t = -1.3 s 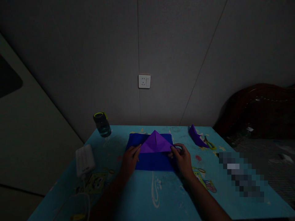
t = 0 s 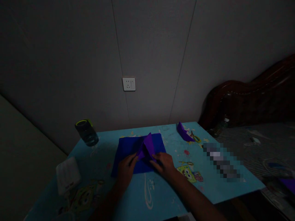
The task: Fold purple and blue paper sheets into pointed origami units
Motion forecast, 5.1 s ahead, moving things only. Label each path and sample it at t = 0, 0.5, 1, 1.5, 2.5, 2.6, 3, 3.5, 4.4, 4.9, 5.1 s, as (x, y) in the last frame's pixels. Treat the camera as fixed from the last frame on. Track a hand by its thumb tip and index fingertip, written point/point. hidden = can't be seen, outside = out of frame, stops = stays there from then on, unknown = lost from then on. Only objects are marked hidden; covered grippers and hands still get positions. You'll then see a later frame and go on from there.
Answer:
purple origami paper: (147, 148) (144, 145) (138, 147) (141, 151) (139, 156) (139, 156) (140, 156) (145, 147) stops
left hand: (137, 158)/(139, 154) (141, 159)/(144, 156) (138, 154)/(139, 149) (144, 160)/(144, 158) unknown
right hand: (151, 162)/(151, 158) (146, 167)/(140, 161) (150, 154)/(147, 155) (149, 154)/(145, 153) (150, 157)/(147, 146) (149, 159)/(147, 146) (148, 160)/(145, 150) (151, 151)/(150, 153) (148, 158)/(146, 156) stops

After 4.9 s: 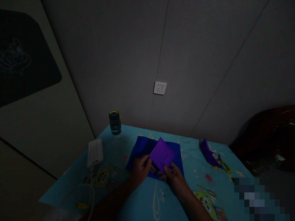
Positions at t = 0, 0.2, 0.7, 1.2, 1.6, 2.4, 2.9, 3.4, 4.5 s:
purple origami paper: (162, 155) (163, 155) (163, 155) (163, 156) (161, 155) (162, 164) (163, 166) (160, 164) (163, 162)
left hand: (152, 158)/(156, 159) (151, 158)/(153, 152) (151, 159)/(155, 155) (152, 157)/(152, 165) (151, 155)/(153, 150) (153, 161)/(156, 158) (155, 162)/(158, 155) (150, 157)/(154, 158) (156, 165)/(157, 162)
right hand: (164, 165)/(161, 162) (164, 165)/(162, 162) (165, 165)/(162, 161) (164, 166)/(162, 165) (162, 167)/(165, 156) (172, 165)/(168, 163) (174, 161)/(176, 158) (169, 166)/(167, 160) (169, 166)/(170, 157)

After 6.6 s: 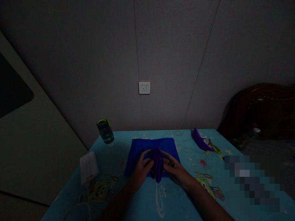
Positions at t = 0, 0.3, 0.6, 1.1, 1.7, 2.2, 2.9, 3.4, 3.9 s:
purple origami paper: (158, 164) (159, 162) (159, 163) (158, 169) (160, 171) (159, 160) (160, 160) (158, 158) (154, 160)
left hand: (153, 160)/(151, 151) (154, 163)/(154, 153) (155, 165)/(154, 164) (157, 168)/(157, 165) (157, 168)/(154, 163) (147, 157)/(146, 156) (149, 157)/(149, 155) (153, 163)/(149, 152) (155, 166)/(153, 156)
right hand: (164, 166)/(160, 152) (163, 163)/(160, 152) (163, 160)/(160, 158) (160, 167)/(157, 167) (163, 161)/(164, 166) (174, 152)/(172, 156) (167, 156)/(167, 153) (165, 161)/(168, 147) (161, 165)/(160, 163)

